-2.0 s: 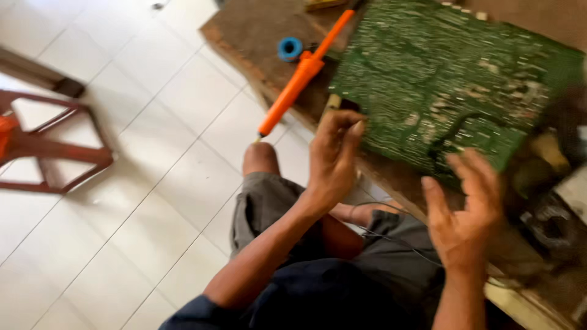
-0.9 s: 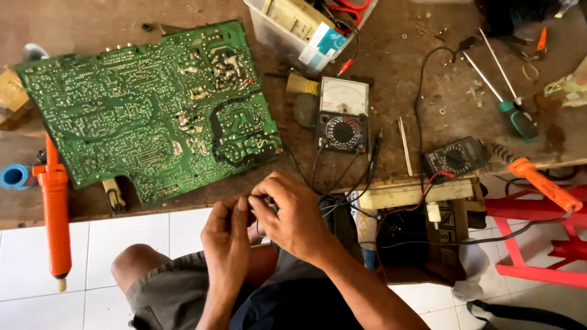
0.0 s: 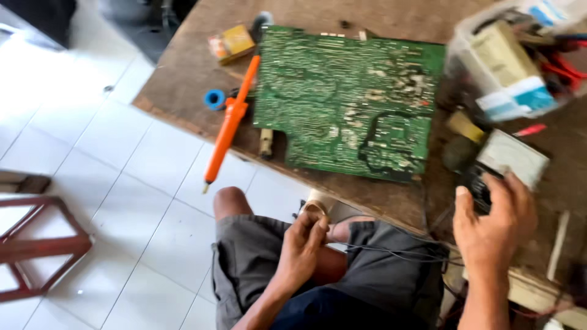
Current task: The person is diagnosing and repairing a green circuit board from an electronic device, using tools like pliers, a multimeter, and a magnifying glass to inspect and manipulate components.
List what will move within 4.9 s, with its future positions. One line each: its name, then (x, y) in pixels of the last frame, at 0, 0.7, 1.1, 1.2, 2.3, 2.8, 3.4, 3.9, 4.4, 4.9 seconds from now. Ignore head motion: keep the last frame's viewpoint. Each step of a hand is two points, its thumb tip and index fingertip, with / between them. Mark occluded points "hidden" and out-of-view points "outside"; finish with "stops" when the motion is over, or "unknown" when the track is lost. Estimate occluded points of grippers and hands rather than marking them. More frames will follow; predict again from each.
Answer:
yellow utility knife: (266, 141) (266, 141) (267, 139) (264, 139) (340, 243) (347, 261) (369, 249) (360, 230) (364, 221) (367, 235)
left hand: (322, 219)/(323, 230) (226, 226)/(237, 230) (227, 212)/(237, 212) (231, 212)/(242, 212) (295, 210)/(303, 213) (325, 239)/(329, 235) (332, 221)/(336, 230) (342, 212)/(348, 214) (340, 210)/(346, 203) (340, 204)/(345, 197)
right hand: (462, 188)/(481, 177) (258, 172)/(255, 164) (267, 181)/(263, 170) (263, 182)/(256, 159) (348, 265)/(355, 252) (342, 262)/(341, 256) (365, 248)/(352, 249) (361, 222)/(360, 214) (357, 208)/(358, 205) (348, 209)/(350, 206)

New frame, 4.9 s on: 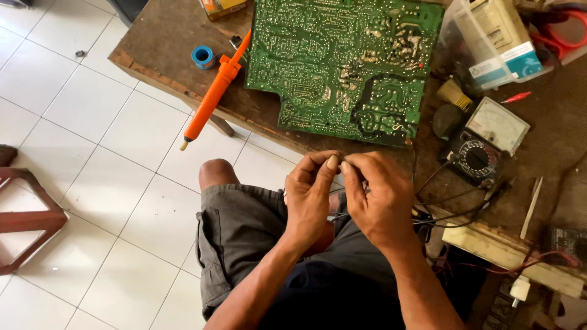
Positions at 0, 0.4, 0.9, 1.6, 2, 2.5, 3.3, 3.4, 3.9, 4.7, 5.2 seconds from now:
small black electronic component: (338, 160) (342, 164) (341, 163) hidden hidden hidden (348, 166) (346, 166) (349, 167) (330, 140) (338, 141)
yellow utility knife: (361, 182) (361, 183) (397, 182) (430, 203) (453, 226) (492, 202) (540, 170) stops
blue and yellow needle-nose pliers: hidden hidden hidden outside outside outside outside outside outside (438, 138) (372, 169)
left hand: (334, 159)/(339, 153) (338, 164)/(344, 159) (336, 165)/(341, 161) (369, 175)/(371, 177) (378, 180)/(381, 178) (360, 167)/(362, 170) (344, 168)/(345, 168) (341, 168)/(343, 167) (346, 169)/(347, 170) (326, 141)/(333, 139) (331, 144)/(338, 142)
right hand: (343, 160)/(344, 157) (346, 163)/(346, 164) (379, 163)/(380, 163) (439, 181)/(437, 174) (401, 176)/(400, 180) (548, 141)/(539, 138) (567, 19)/(579, 29) (560, 12)/(580, 20) outside (435, 167)/(414, 187) (361, 183)/(372, 161)

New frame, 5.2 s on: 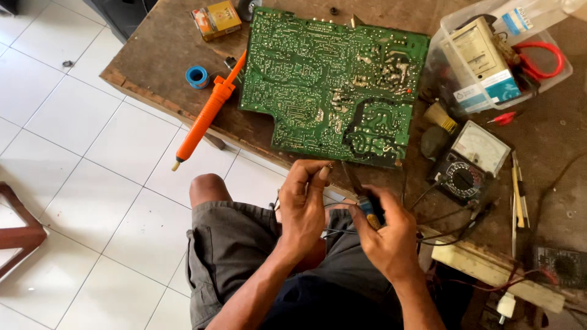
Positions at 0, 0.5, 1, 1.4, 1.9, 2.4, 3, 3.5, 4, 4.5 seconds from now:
small black electronic component: (330, 166) (331, 169) (329, 171) (329, 172) (330, 171) (335, 173) (342, 191) (343, 194) (345, 195) (346, 189)
blue and yellow needle-nose pliers: (364, 202) (356, 199) (353, 200) (353, 200) (364, 201) (382, 197) (392, 198) (389, 198) (392, 198) (399, 193)
left hand: (323, 169)/(330, 167) (323, 171)/(329, 167) (322, 172)/(328, 173) (323, 173)/(329, 174) (326, 174)/(331, 176) (328, 174)/(333, 173) (335, 189)/(335, 196) (338, 192)/(337, 199) (339, 193)/(338, 199) (340, 189)/(343, 194)
right hand: (353, 207)/(363, 185) (343, 202)/(347, 197) (344, 201)/(348, 189) (341, 200)/(346, 190) (344, 206)/(350, 197) (367, 199)/(379, 181) (395, 193)/(396, 176) (394, 195)/(395, 178) (397, 181)/(400, 180) (396, 193)/(403, 172)

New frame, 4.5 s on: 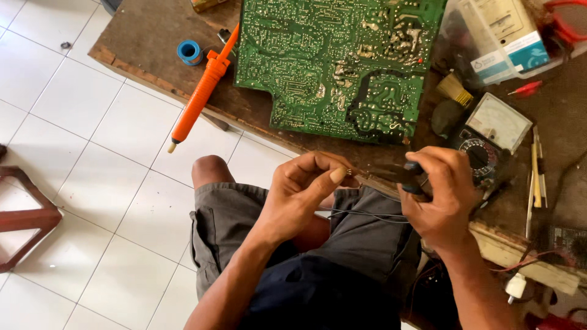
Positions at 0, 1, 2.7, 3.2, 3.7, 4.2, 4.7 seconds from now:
yellow utility knife: (538, 172) (538, 172) (538, 172) (497, 173) (451, 175) (401, 176) (406, 170)
blue and yellow needle-nose pliers: (405, 177) (376, 195) (557, 117) hidden hidden hidden hidden
left hand: (342, 172)/(345, 177) (340, 166)/(345, 166) (344, 185)/(343, 182) (354, 184)/(357, 177) (357, 176)/(359, 171) (360, 188)/(363, 162) (367, 177)/(370, 170)
right hand: (403, 175)/(412, 152) (360, 201)/(369, 187) (549, 130)/(574, 127) unknown

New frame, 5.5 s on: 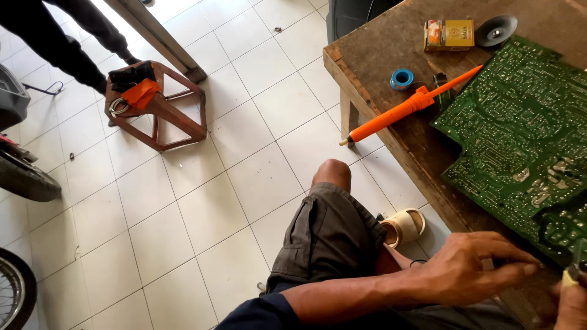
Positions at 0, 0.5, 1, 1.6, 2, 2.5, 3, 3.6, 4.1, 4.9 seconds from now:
small black electronic component: hidden hidden hidden hidden (547, 260) (533, 257) (521, 252) (536, 254) (536, 261) (547, 268)
yellow utility knife: (572, 275) (554, 279) (562, 284) (573, 292) (585, 298) outside outside outside outside outside
left hand: (530, 272)/(539, 265) (539, 277)/(545, 269) (549, 282)/(559, 273) (544, 267)/(553, 262) (542, 257)/(551, 261) (538, 253)/(543, 259) (521, 248)/(525, 249) (535, 254)/(541, 252) (532, 255)/(536, 253) (537, 262)/(548, 266)
right hand: (556, 268)/(544, 271) (550, 288)/(553, 276) unknown

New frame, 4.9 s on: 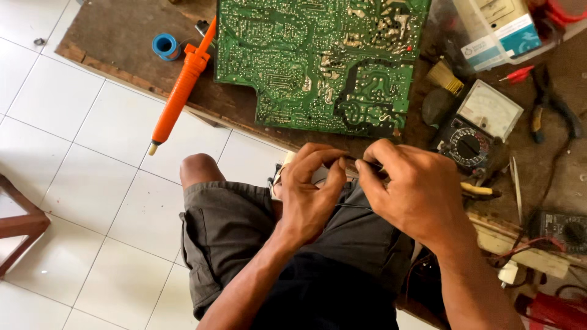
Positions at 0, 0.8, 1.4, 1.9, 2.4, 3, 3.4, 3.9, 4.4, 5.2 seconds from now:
small black electronic component: (347, 161) (338, 160) hidden hidden hidden (302, 169) (299, 161) (294, 160) (289, 158) (316, 176)
yellow utility knife: (417, 179) (549, 109) hidden hidden hidden (526, 147) stops
black multimeter test probes: (491, 180) (491, 180) (491, 180) (491, 180) (491, 180) (491, 180) (491, 180) (495, 171) (499, 163) (352, 189)
left hand: (339, 162)/(347, 159) (330, 161)/(336, 163) (356, 189)/(357, 178) (364, 197)/(364, 189) (360, 213)/(367, 199) (301, 166)/(302, 167) (299, 162)/(295, 162) (302, 163)/(304, 170) (281, 160)/(283, 158) (304, 174)/(309, 175)
right hand: (363, 160)/(373, 166) (544, 117)/(543, 119) unknown

